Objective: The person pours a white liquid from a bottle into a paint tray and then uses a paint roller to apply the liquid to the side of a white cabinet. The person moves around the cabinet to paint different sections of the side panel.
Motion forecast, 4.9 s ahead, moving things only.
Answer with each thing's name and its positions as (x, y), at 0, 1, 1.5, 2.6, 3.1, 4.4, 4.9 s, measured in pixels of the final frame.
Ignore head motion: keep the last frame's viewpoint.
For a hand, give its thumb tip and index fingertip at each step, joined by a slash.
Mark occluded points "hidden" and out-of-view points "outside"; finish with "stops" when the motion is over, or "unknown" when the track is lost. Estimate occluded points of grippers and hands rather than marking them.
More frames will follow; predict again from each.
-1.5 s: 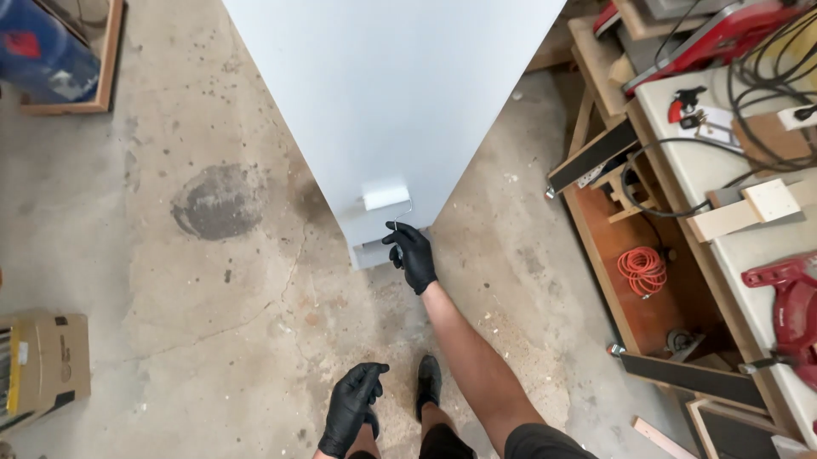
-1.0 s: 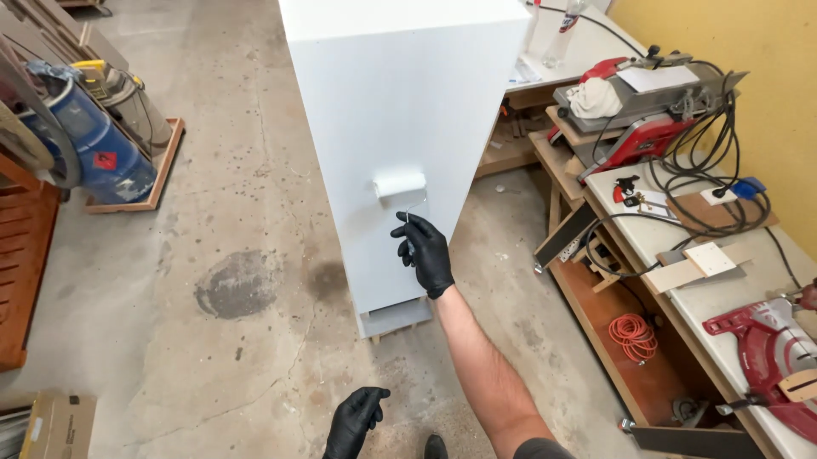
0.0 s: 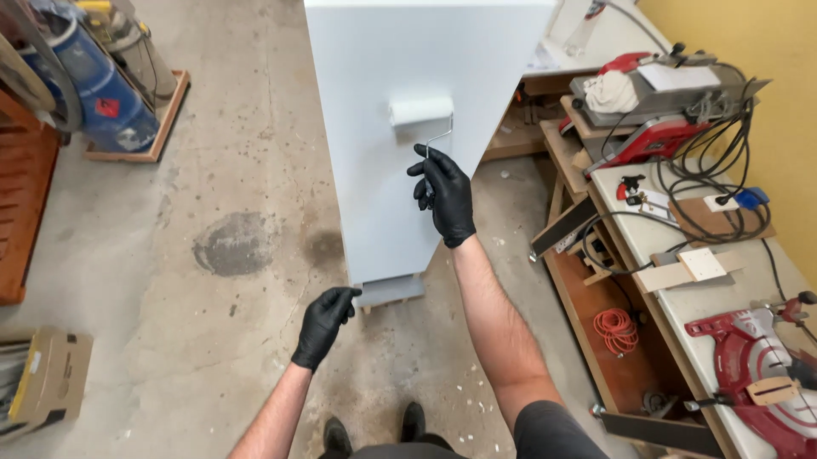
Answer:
small white paint roller: (425, 121) (398, 268) (393, 276) (393, 273) (400, 244) (453, 59) (435, 153)
left hand: (348, 289)/(356, 291) (328, 244)/(334, 234) (322, 233)/(336, 223) (322, 232)/(336, 221) (324, 231)/(338, 225) stops
right hand: (426, 159)/(420, 146) (400, 284)/(398, 280) (396, 289)/(393, 286) (395, 287)/(393, 285) (403, 264)/(400, 258) (449, 112)/(441, 97) (435, 188)/(430, 176)

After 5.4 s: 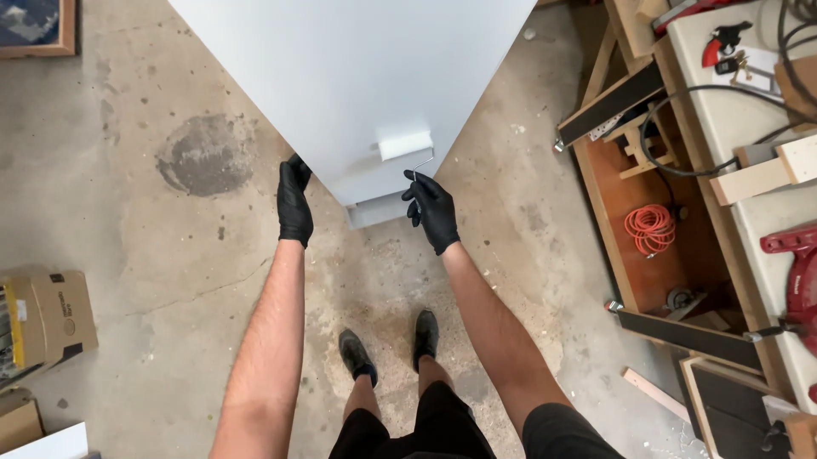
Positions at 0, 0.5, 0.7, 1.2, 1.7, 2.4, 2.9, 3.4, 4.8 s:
small white paint roller: (408, 152) (401, 188) (401, 193) (404, 194) (407, 178) (454, 50) outside (457, 80) (419, 189)
right hand: (413, 182)/(408, 173) (403, 207)/(401, 204) (402, 209)/(402, 206) (405, 207)/(406, 209) (412, 199)/(409, 195) (449, 115)/(451, 91) outside (459, 130)/(459, 109) (423, 203)/(420, 200)

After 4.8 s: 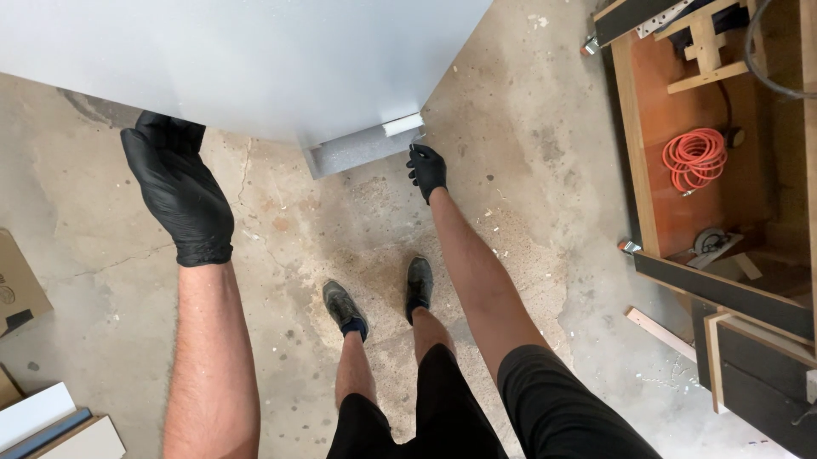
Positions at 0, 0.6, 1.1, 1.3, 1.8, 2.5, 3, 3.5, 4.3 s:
small white paint roller: (406, 130) (414, 111) outside outside hidden hidden hidden hidden hidden
left hand: (132, 135)/(163, 88) (132, 121)/(164, 82) (147, 118)/(183, 88) (150, 119)/(189, 94) (147, 117)/(191, 93) (148, 117)/(188, 91) (151, 123)/(189, 96) (154, 114)/(191, 94) (161, 136)/(186, 105)
right hand: (412, 150)/(408, 145) (421, 145)/(422, 134) (493, 99)/(491, 65) (642, 2)/outside unknown

